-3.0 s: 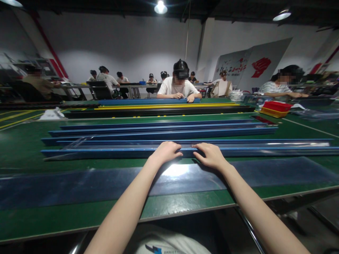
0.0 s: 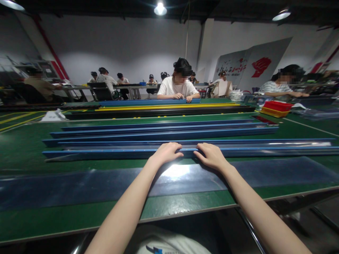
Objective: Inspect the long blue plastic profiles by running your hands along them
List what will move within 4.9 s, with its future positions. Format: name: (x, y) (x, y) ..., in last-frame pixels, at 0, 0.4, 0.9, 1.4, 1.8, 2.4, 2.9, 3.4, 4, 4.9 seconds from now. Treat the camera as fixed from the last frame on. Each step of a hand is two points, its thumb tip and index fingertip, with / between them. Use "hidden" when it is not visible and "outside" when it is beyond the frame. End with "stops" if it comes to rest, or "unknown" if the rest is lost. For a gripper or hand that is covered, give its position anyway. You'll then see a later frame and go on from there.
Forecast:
long blue plastic channel profile: (204, 149) (205, 149) (204, 149) (204, 148) (204, 149) (216, 149) (216, 149) (217, 149) (216, 148) (225, 148)
right hand: (195, 152)/(197, 152) (190, 154)/(192, 153) (192, 152)/(193, 154) (192, 152)/(193, 154) (192, 151)/(193, 153) (205, 150)/(205, 153) (205, 151)/(205, 153) (196, 152)/(199, 152) (192, 151)/(196, 153) (201, 150)/(203, 152)

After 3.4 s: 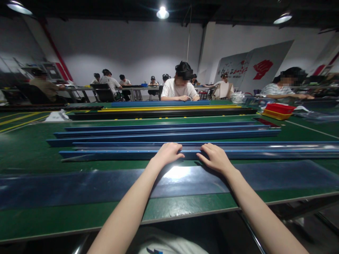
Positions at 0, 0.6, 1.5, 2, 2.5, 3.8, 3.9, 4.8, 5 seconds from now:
long blue plastic channel profile: (219, 151) (218, 151) (227, 150) (227, 151) (226, 151) (232, 151) stops

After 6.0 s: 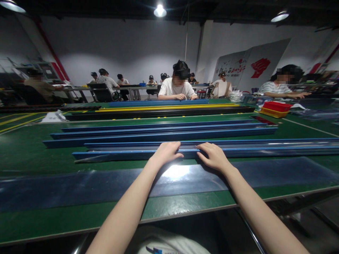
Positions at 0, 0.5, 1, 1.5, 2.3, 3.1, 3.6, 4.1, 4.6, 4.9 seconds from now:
left hand: (183, 156)/(178, 152) (183, 156)/(182, 153) (183, 155)/(182, 153) (183, 155)/(179, 154) (183, 155)/(182, 154) (183, 155)/(179, 155) (183, 155)/(179, 154) (182, 155)/(180, 154) (173, 157)/(171, 154) (168, 158)/(164, 154)
right hand: (198, 153)/(196, 150) (197, 153)/(197, 153) (196, 153)/(197, 153) (196, 153)/(195, 151) (196, 154)/(194, 151) (195, 154)/(196, 152) (195, 154)/(196, 152) (195, 154)/(194, 151) (188, 154)/(187, 151) (178, 152)/(184, 154)

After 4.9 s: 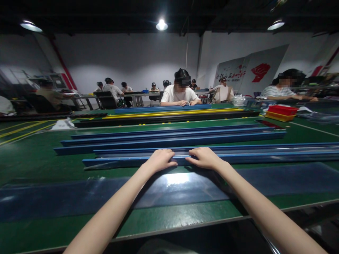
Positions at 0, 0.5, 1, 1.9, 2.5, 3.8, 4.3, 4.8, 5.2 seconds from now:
left hand: (177, 164)/(173, 160) (169, 164)/(163, 160) (169, 164)/(164, 160) (162, 162)/(158, 159) (163, 161)/(159, 159) (165, 161)/(159, 158) (164, 162)/(162, 153) stops
right hand: (187, 158)/(192, 160) (177, 158)/(183, 158) (178, 161)/(180, 161) (186, 158)/(189, 162) (185, 158)/(190, 162) (181, 161)/(184, 161) (180, 161)/(180, 159) stops

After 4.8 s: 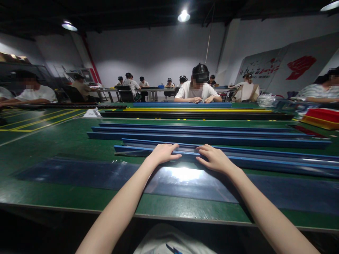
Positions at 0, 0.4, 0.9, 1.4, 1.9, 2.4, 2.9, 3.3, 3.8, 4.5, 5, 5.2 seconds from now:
long blue plastic channel profile: (257, 160) (257, 160) (257, 160) (258, 160) (258, 161) (257, 161) (257, 160) (259, 161) (264, 163) stops
left hand: (181, 156)/(179, 148) (181, 156)/(179, 148) (181, 156)/(179, 148) (181, 156)/(179, 148) (181, 156)/(179, 148) (181, 156)/(179, 148) (181, 156)/(176, 154) (185, 157)/(179, 156) (176, 156)/(173, 154) (173, 156)/(168, 155) (177, 158)/(171, 156) (178, 158)/(171, 156)

